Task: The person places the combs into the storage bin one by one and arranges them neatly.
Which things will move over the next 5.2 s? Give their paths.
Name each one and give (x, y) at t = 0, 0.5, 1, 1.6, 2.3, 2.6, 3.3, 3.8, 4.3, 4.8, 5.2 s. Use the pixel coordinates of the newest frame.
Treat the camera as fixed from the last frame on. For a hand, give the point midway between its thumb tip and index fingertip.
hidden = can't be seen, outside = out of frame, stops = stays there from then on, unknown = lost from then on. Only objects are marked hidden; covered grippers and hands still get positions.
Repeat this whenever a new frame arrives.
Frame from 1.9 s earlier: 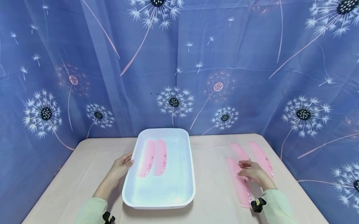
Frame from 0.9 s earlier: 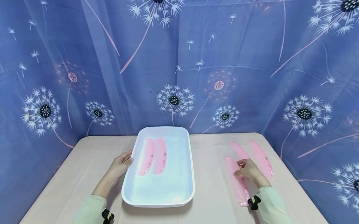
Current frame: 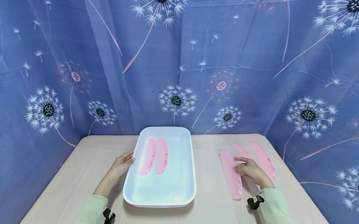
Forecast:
pink plastic comb: (231, 175) (223, 166) (215, 158) (206, 149) (194, 144) (188, 141) (175, 141) (173, 146) (173, 149) stops
right hand: (236, 164) (228, 156) (221, 149) (212, 140) (199, 135) (194, 133) (181, 133) (179, 139) (180, 142) stops

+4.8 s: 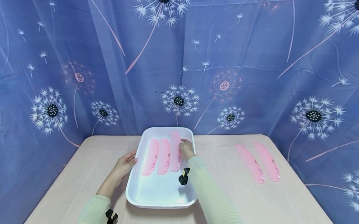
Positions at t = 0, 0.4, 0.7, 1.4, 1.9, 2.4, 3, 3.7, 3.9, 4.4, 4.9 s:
right hand: (183, 144) (184, 145) (184, 145) (184, 146) (185, 144) (179, 140) (189, 132) (213, 130) (221, 131) (239, 135) (253, 141)

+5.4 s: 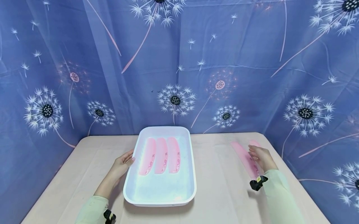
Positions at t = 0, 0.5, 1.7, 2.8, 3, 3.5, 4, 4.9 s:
pink plastic comb: (246, 160) (246, 160) (243, 161) (237, 159) (234, 156) (225, 149) (216, 146) (195, 143)
right hand: (252, 147) (248, 152) (246, 156) (244, 152) (241, 150) (231, 141) (221, 137) (197, 133)

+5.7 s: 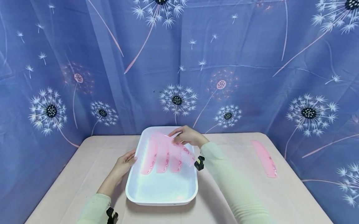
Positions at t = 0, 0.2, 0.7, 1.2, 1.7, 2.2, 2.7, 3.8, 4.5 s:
pink plastic comb: (174, 148) (169, 154) (163, 167) (160, 176) (159, 187) (161, 190) stops
right hand: (173, 139) (168, 145) (161, 159) (157, 169) (156, 179) (159, 184) (160, 185) (160, 179) (171, 151)

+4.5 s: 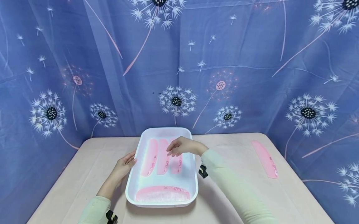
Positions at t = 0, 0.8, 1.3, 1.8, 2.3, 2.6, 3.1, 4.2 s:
right hand: (171, 152) (202, 135) (226, 133) (249, 134) (261, 141) (265, 143) (270, 150) (268, 156)

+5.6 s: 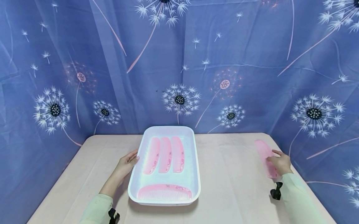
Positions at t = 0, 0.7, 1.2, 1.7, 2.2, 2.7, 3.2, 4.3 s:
pink plastic comb: (267, 158) (262, 155) (253, 147) (240, 144) (229, 141) (218, 138) (203, 134) (170, 151)
right hand: (273, 156) (270, 149) (256, 141) (244, 138) (232, 135) (220, 131) (206, 129) (171, 143)

